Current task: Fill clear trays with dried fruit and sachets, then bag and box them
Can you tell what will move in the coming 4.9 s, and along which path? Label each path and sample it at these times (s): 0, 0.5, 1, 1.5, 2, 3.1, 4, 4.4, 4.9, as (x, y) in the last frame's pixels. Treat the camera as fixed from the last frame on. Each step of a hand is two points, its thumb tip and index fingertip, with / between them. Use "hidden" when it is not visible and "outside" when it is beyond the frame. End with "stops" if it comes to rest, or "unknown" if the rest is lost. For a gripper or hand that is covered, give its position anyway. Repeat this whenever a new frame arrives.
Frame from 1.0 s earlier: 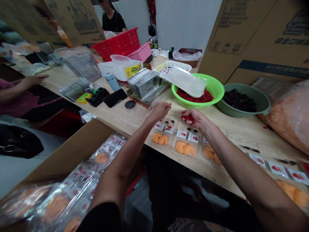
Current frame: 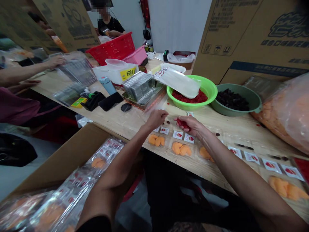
handful of red fruit slices: (182, 124) (184, 120) (190, 127) (183, 126) (180, 122) (196, 120) (193, 124) (197, 127) (196, 128)
left hand: (167, 116)/(169, 116) (173, 114)/(174, 112) (166, 118)/(169, 119) (165, 122)/(168, 124) (154, 114)/(157, 109) (166, 119)/(168, 119) (184, 118)/(186, 114) (177, 123)/(180, 125) (178, 122)/(181, 122)
right hand: (178, 118)/(175, 120) (179, 116)/(177, 114) (185, 122)/(182, 120) (177, 121)/(175, 120) (178, 122)/(174, 121) (190, 117)/(186, 114) (187, 119)/(188, 119) (190, 125)/(192, 121) (189, 120)/(189, 121)

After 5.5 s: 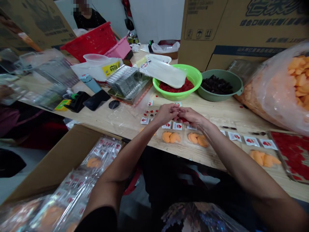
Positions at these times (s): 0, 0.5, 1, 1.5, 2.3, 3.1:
handful of red fruit slices: (182, 118) (194, 117) (191, 116) (197, 115) (214, 121) (216, 121)
left hand: (176, 113)/(180, 109) (171, 115)/(178, 112) (185, 115)/(186, 114) (184, 107)/(185, 105) (177, 115)/(179, 117) (190, 114)/(192, 115)
right hand: (176, 117)/(173, 114) (189, 113)/(186, 108) (189, 115)/(184, 110) (193, 113)/(190, 108) (209, 117)/(204, 113) (208, 117)/(207, 112)

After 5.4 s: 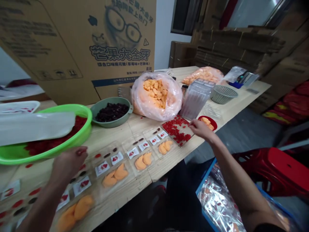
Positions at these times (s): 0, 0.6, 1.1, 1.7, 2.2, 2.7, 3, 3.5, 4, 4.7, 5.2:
left hand: (88, 151)/(90, 153) (75, 176)/(77, 172) (90, 166)/(96, 163) (107, 159)/(111, 154) (102, 154)/(106, 150) (104, 156)/(109, 155) (105, 152)/(109, 150) (108, 146)/(111, 142) (106, 152)/(110, 149) (104, 148)/(109, 144) (111, 146)/(112, 147)

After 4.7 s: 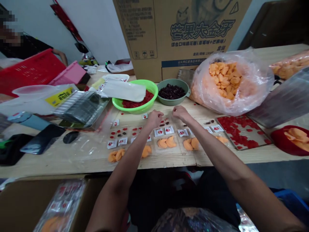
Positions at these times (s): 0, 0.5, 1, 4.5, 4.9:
left hand: (160, 117)/(163, 115) (165, 118)/(165, 119) (164, 115)/(164, 118) (165, 120)/(167, 123) (192, 127)/(192, 124)
right hand: (172, 115)/(171, 114) (169, 122)/(168, 117) (166, 118)/(169, 116) (232, 122)/(227, 124) (206, 122)/(199, 121)

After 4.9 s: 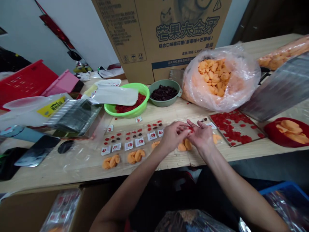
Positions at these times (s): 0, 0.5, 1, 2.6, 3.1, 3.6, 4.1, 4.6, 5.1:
small bunch of red fruit slices: (192, 130) (186, 128) hidden hidden hidden (282, 99) (282, 118) (198, 130) (199, 128)
left hand: (183, 128)/(184, 125) (176, 120)/(177, 118) (172, 126)/(173, 129) (167, 113)/(166, 111) (90, 124)/(81, 123) (117, 118)/(112, 115) (177, 113)/(175, 109) (170, 126)/(169, 122) (169, 123)/(172, 123)
right hand: (198, 121)/(190, 122) (187, 127)/(184, 120) unknown

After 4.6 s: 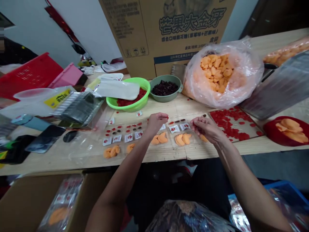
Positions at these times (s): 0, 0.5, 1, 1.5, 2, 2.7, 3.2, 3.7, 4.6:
left hand: (168, 120)/(168, 117) (168, 118)/(171, 118) (167, 117)/(171, 117) (175, 116)/(176, 118) (174, 117)/(175, 118) (181, 115)/(181, 116) (184, 114)/(184, 115) (184, 112)/(185, 112) (195, 105)/(194, 105)
right hand: (192, 122)/(191, 124) (192, 120)/(192, 120) (176, 118)/(172, 116) (190, 113)/(186, 112) unknown

